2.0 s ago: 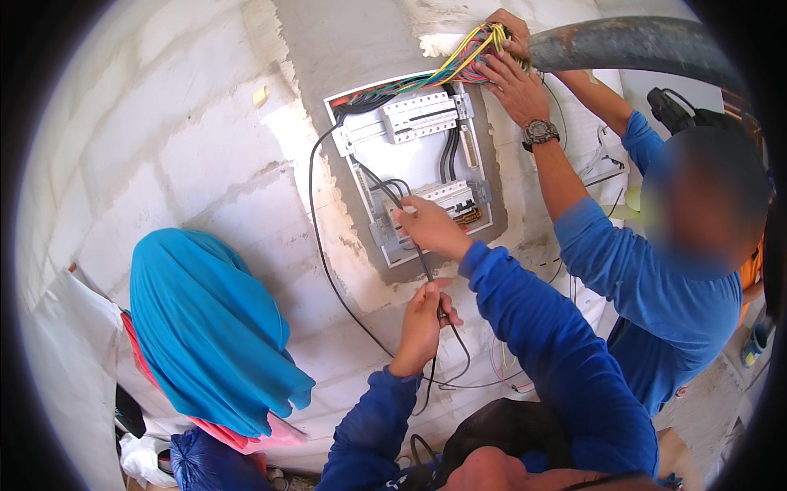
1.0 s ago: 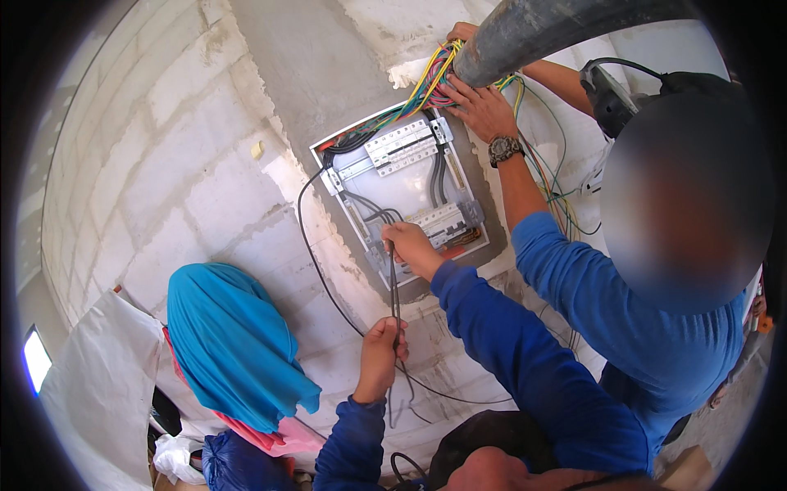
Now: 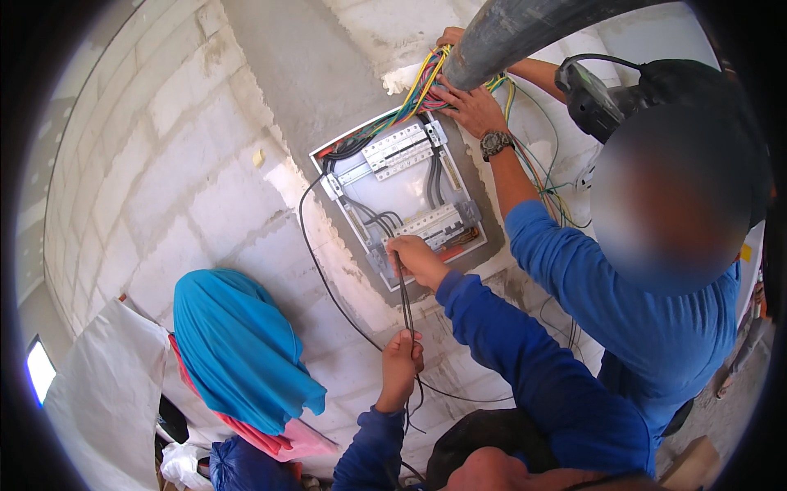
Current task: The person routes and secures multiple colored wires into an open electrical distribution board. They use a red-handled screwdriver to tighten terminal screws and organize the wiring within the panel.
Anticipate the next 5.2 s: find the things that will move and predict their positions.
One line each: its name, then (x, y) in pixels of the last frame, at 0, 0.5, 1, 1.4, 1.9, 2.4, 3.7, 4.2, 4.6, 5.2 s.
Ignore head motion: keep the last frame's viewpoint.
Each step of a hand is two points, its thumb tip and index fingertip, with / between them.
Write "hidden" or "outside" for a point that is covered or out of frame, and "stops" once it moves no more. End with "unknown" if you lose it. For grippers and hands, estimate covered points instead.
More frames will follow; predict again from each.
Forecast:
black electrical wires: (406, 302) (422, 304) (424, 307) (447, 299) (458, 304) (462, 313) (449, 316) (454, 307) (452, 304) (457, 284)
left hand: (407, 331)/(419, 339) (424, 330)/(437, 337) (427, 335)/(442, 340) (401, 332)/(398, 324) (319, 157)/(301, 116) (323, 152)/(314, 100) (325, 147)/(311, 107) (311, 159)/(295, 110) stops
right hand: (391, 242)/(388, 254) (396, 248)/(394, 259) (395, 244)/(397, 258) (403, 241)/(410, 250) (421, 255)/(427, 268) (426, 268)/(433, 278) (419, 270)/(422, 279) (422, 258)/(422, 270) (417, 259)/(424, 265) (411, 241)/(416, 249)

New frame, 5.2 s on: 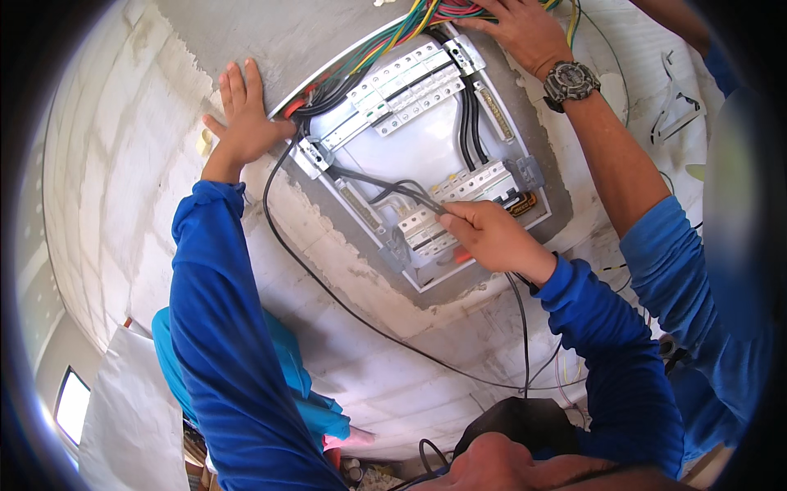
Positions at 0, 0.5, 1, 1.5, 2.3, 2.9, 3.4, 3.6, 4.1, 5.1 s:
black electrical wires: (514, 287) (508, 293) (496, 297) (495, 300) (514, 310) (513, 264) (523, 261) (501, 254) (477, 249) (487, 263)
left hand: (287, 127)/(247, 62) (280, 131)/(243, 64) (281, 132)/(243, 63) (299, 128)/(253, 53) (297, 112)/(267, 45) (300, 110)/(270, 42) (289, 127)/(256, 54) (274, 132)/(251, 58) (280, 136)/(242, 63) (268, 141)/(238, 65)
right hand: (443, 224)/(451, 234) (430, 227)/(441, 233) (423, 235)/(435, 245) (418, 241)/(430, 249) (448, 244)/(441, 224) (407, 199)/(417, 191) (384, 195)/(378, 193) (387, 198)/(384, 200) (382, 202)/(381, 203) (386, 202)/(376, 186)

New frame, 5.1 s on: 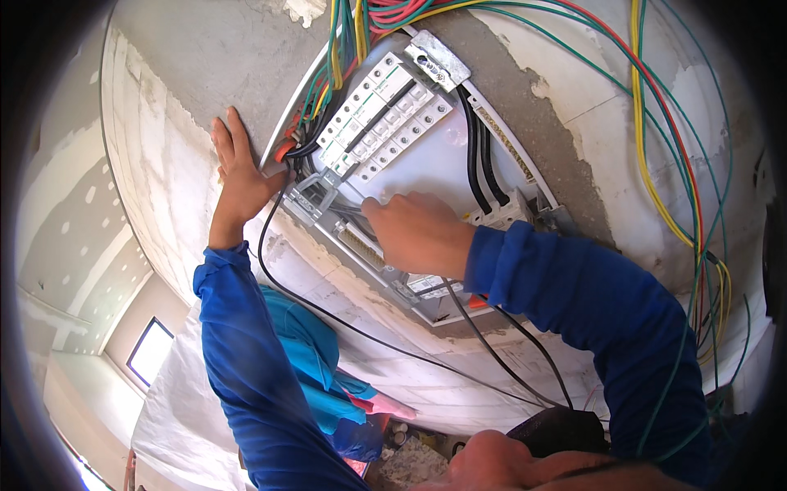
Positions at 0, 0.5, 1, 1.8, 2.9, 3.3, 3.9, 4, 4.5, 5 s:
black electrical wires: (504, 314) (488, 308) (479, 305) (477, 306) (490, 298) (489, 291) (497, 304) (488, 299) (491, 294) (502, 303)
left hand: (285, 170)/(229, 111) (287, 164)/(229, 108) (297, 167)/(230, 108) (301, 163)/(230, 107) (291, 161)/(230, 100) (289, 163)/(234, 98) (293, 154)/(234, 96) stops
right hand: (396, 237)/(388, 218) (392, 241)/(383, 222) (392, 247)/(383, 217) (388, 237)/(385, 225) (382, 236)/(384, 226) (378, 222)/(385, 213) (365, 222)/(384, 213) (363, 221)/(382, 212) (361, 215)/(383, 212) (355, 212)/(379, 213)

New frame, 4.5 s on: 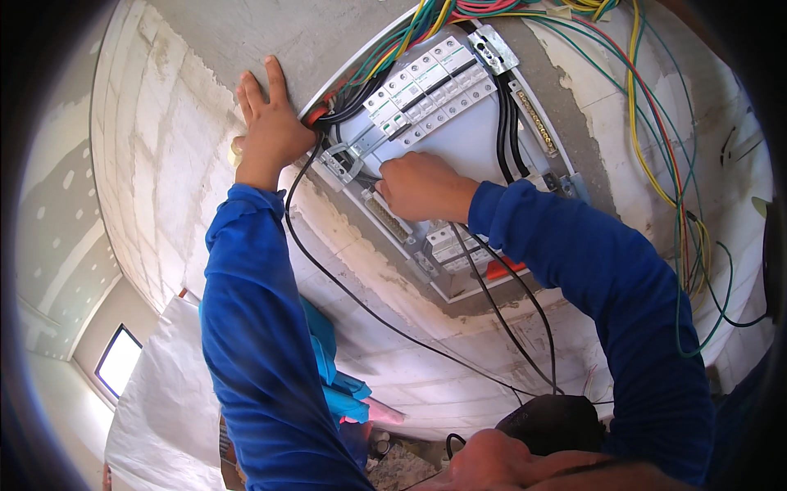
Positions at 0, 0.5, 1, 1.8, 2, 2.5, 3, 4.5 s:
black electrical wires: (505, 266) (514, 276) (495, 272) (486, 289) (486, 287) (484, 271) (486, 278) (461, 292)
left hand: (315, 119)/(270, 57) (311, 124)/(268, 60) (311, 126)/(267, 61) (302, 143)/(259, 63) (300, 141)/(259, 64) (295, 140)/(261, 75) (316, 139)/(258, 74) (282, 136)/(257, 77)
right hand: (381, 190)/(400, 191) (375, 187)/(395, 192) (380, 188)/(393, 193) (368, 188)/(384, 194) (369, 189)/(385, 194) (370, 187)/(387, 194) stops

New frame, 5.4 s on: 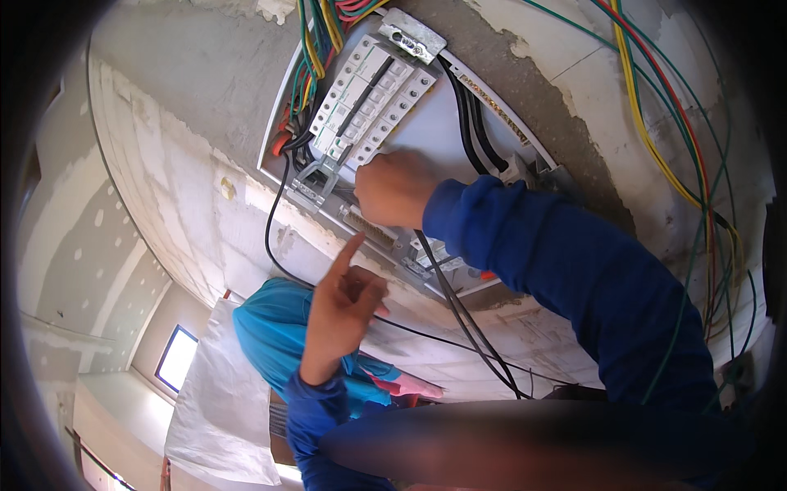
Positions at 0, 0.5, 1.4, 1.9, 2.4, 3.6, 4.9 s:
black electrical wires: (453, 295) (449, 295) (460, 295) (464, 294) (488, 283) (503, 287) (503, 277)
left hand: (380, 285)/(360, 239) (414, 265)/(382, 233) (384, 253)/(351, 218) (392, 269)/(366, 231) (418, 255)/(396, 223) (413, 250)/(404, 218) (388, 230)/(393, 209)
right hand: (366, 196)/(379, 195) (376, 196)/(383, 191) (365, 191)/(386, 189) (372, 191)/(390, 188) (405, 209)/(409, 198) (400, 219)/(398, 207) (401, 206)/(405, 193)

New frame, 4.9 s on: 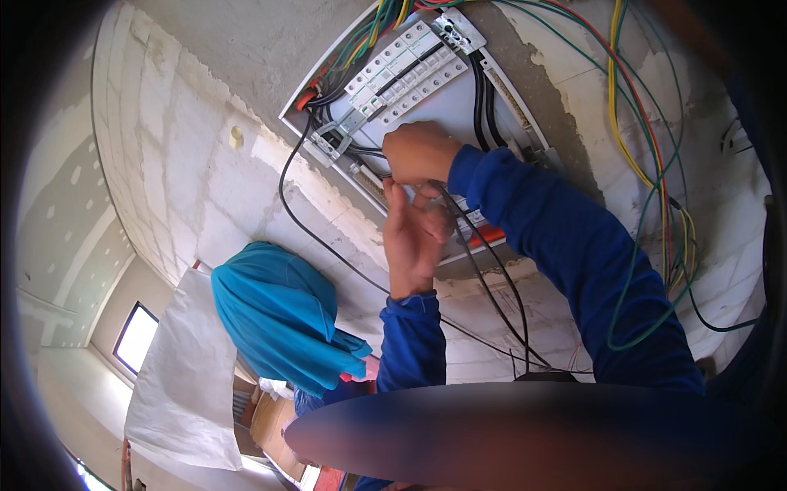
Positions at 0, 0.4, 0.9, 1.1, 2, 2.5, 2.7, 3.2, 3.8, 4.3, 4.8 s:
black electrical wires: (487, 245) (499, 236) (528, 231) (543, 245) (544, 263) (630, 166) (626, 198) (586, 194) (627, 154) (616, 171) (583, 155)
left hand: (392, 188)/(396, 171) (391, 190)/(394, 169) (394, 192)/(395, 169) (394, 194)/(394, 167) (386, 201)/(390, 174) (403, 193)/(393, 174) (409, 190)/(398, 164) (417, 187)/(413, 161) (410, 193)/(403, 164) (412, 187)/(408, 163) (393, 187)/(401, 161)
right hand: (401, 172)/(405, 162) (399, 159)/(404, 152) (538, 261)/(549, 257) (574, 333)/(578, 335) (618, 412)/(619, 411) (652, 439)/(639, 454) (615, 470)/(610, 459) (420, 195)/(437, 196) (454, 146)/(464, 138) (453, 161)/(444, 152) (425, 162)/(432, 156)

